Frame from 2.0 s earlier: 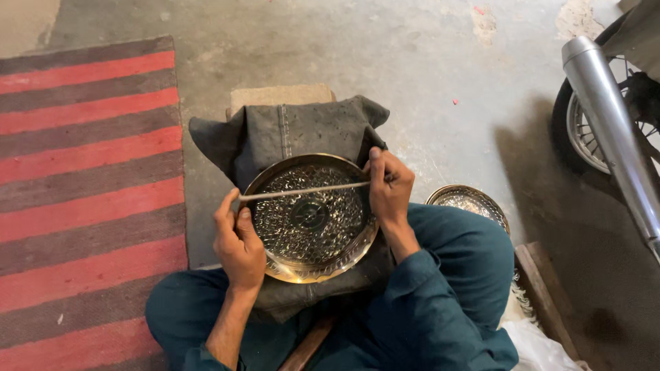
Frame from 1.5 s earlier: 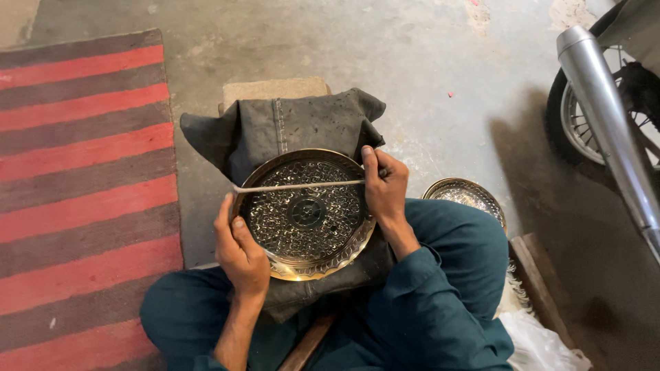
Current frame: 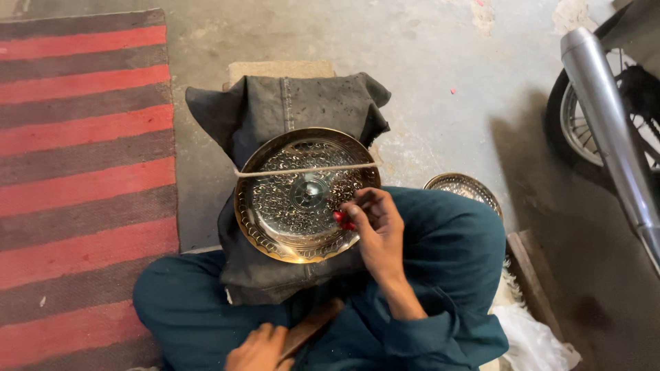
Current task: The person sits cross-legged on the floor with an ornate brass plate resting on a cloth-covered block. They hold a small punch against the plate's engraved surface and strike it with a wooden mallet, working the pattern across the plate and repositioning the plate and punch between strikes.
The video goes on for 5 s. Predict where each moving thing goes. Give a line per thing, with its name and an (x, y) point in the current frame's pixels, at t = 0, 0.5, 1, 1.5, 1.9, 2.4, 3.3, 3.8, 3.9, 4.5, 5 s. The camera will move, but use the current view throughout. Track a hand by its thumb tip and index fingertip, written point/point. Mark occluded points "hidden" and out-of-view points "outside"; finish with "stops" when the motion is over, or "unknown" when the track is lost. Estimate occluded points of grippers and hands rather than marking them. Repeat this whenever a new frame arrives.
wooden mallet stick: (294, 338) (218, 280) (268, 220) (267, 205) (274, 205) (254, 204) (273, 196) (255, 199) (273, 196) (270, 200) (277, 193)
small metal punch with red grip: (348, 214) (340, 201) (337, 201) (335, 206) hidden hidden (328, 205) (327, 205) (327, 205) (335, 201) (331, 202)
left hand: (292, 365)/(283, 328) (221, 317)/(209, 268) (240, 251)/(252, 188) (237, 212)/(282, 166) (244, 211)/(288, 165) (242, 205)/(284, 163) (241, 205)/(275, 165) (240, 203)/(274, 165) (241, 204)/(273, 165) (235, 213)/(269, 166) (243, 212)/(278, 157)
right hand: (353, 208)/(357, 196) (336, 208)/(340, 195) (331, 208)/(335, 195) (330, 210)/(335, 197) (329, 210)/(335, 201) (327, 210)/(332, 202) (326, 211)/(329, 201) (326, 212)/(328, 202) (326, 212)/(328, 201) (331, 208)/(335, 191) (330, 209)/(333, 196)

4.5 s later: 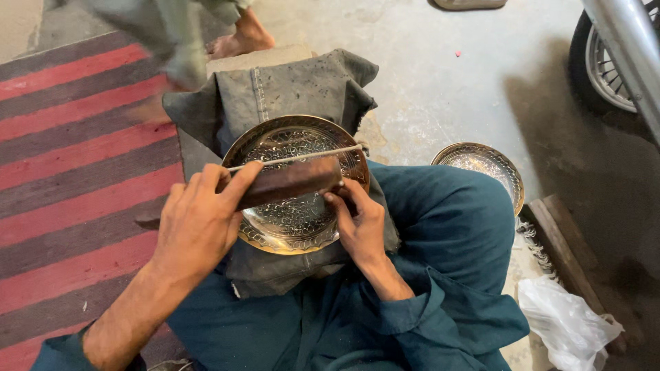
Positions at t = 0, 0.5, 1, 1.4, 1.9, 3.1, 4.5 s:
wooden mallet stick: (247, 194) (249, 187) (242, 191) (241, 195) (238, 196) (234, 190) (252, 184)
left hand: (234, 210)/(257, 160) (239, 208)/(261, 150) (227, 197)/(260, 153) (232, 225)/(243, 162) (232, 213)/(253, 157) (232, 201)/(257, 148) (241, 196)/(261, 151)

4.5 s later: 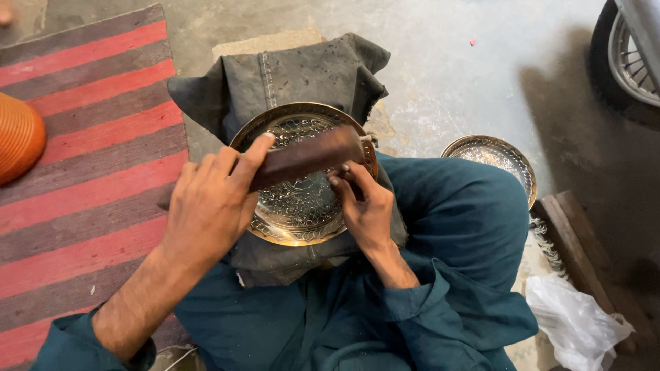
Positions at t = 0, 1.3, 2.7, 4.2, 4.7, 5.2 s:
engraved brass plate: (302, 173) (302, 173) (302, 173) (314, 177) (317, 179) (322, 177)
wooden mallet stick: (263, 171) (236, 178) (322, 298) stops
small metal punch with red grip: (339, 172) (342, 175) hidden (393, 139) (396, 134) (398, 124)
white cord: (294, 148) (294, 148) (294, 148) (294, 148) (310, 122) (306, 139)
left hand: (249, 184)/(271, 139) (243, 178)/(267, 138) outside (281, 228)/(263, 214) (254, 136)/(250, 122) (255, 133)/(256, 148)
right hand: (338, 178)/(338, 169) (341, 178)/(341, 163) outside/(196, 367) (385, 141)/(378, 133) (384, 135)/(378, 132) (396, 114)/(390, 132)

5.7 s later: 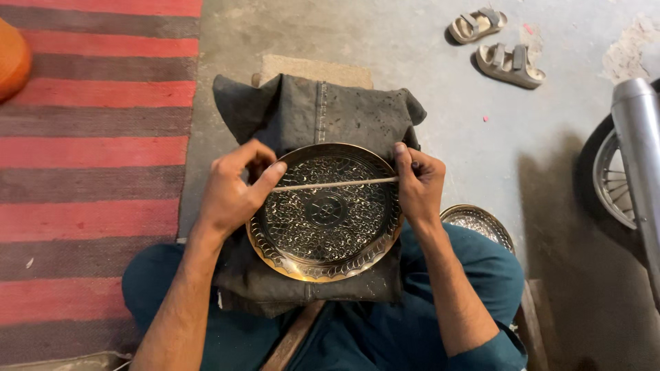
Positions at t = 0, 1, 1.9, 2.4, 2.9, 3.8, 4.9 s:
wooden mallet stick: (292, 339) (292, 339) (217, 363) (234, 297) (222, 297) (223, 282) (220, 273)
small metal punch with red grip: (415, 166) (369, 238) (311, 228) (310, 229) (307, 233) (312, 224) (313, 224)
left hand: (284, 166)/(277, 169) (296, 328)/(277, 310) outside/(214, 329) (242, 313)/(224, 270) (233, 306)/(224, 249) (225, 296)/(217, 241) (223, 273)/(222, 222)
right hand: (401, 147)/(404, 178) (374, 231)/(366, 216) (314, 243)/(306, 223) (314, 242)/(306, 226) (312, 247)/(300, 233) (314, 237)/(309, 216) (314, 238)/(306, 218)

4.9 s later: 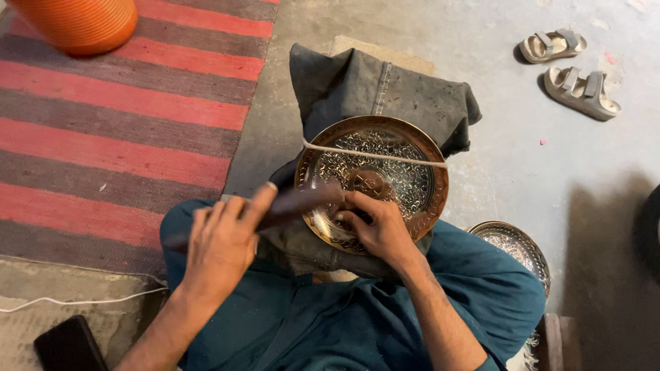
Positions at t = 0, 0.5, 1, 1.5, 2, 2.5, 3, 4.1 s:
wooden mallet stick: (258, 216) (264, 213) (260, 215) (259, 210) (257, 212) (275, 201) (253, 197) (280, 197)
small metal punch with red grip: (342, 203) (340, 204) (339, 205) (337, 202) (352, 203) stops
left hand: (255, 228)/(265, 181) (255, 226)/(265, 183) (255, 226)/(264, 180) (254, 224)/(262, 179) (250, 239)/(250, 184) (260, 226)/(278, 168) (250, 205)/(281, 164) (262, 208)/(293, 164)
right hand: (340, 216)/(338, 196) (339, 215)/(337, 196) (338, 216)/(336, 197) (337, 217)/(334, 197) (349, 213)/(350, 198) stops

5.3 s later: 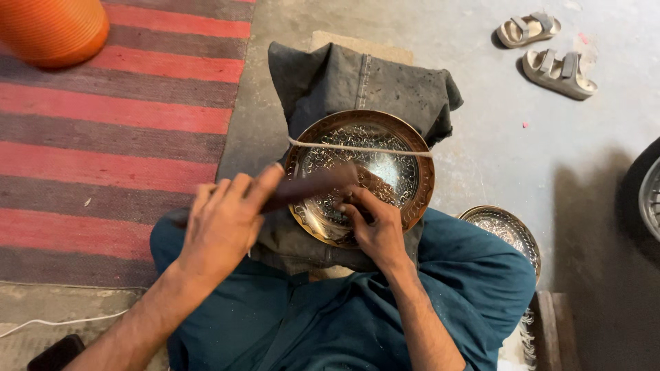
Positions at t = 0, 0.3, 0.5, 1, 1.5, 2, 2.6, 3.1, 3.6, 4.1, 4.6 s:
wooden mallet stick: (268, 196) (260, 197) (261, 194) (268, 204) (276, 189) (253, 193) (282, 187) (268, 192) (267, 191) (268, 195) (264, 189)
left hand: (253, 209)/(276, 165) (252, 209)/(277, 163) (250, 204)/(276, 162) (258, 230)/(264, 179) (260, 214)/(280, 158) (244, 206)/(273, 159) (265, 214)/(280, 154) (259, 201)/(284, 157) (255, 200)/(283, 160) (257, 204)/(282, 160) (252, 199)/(283, 158)

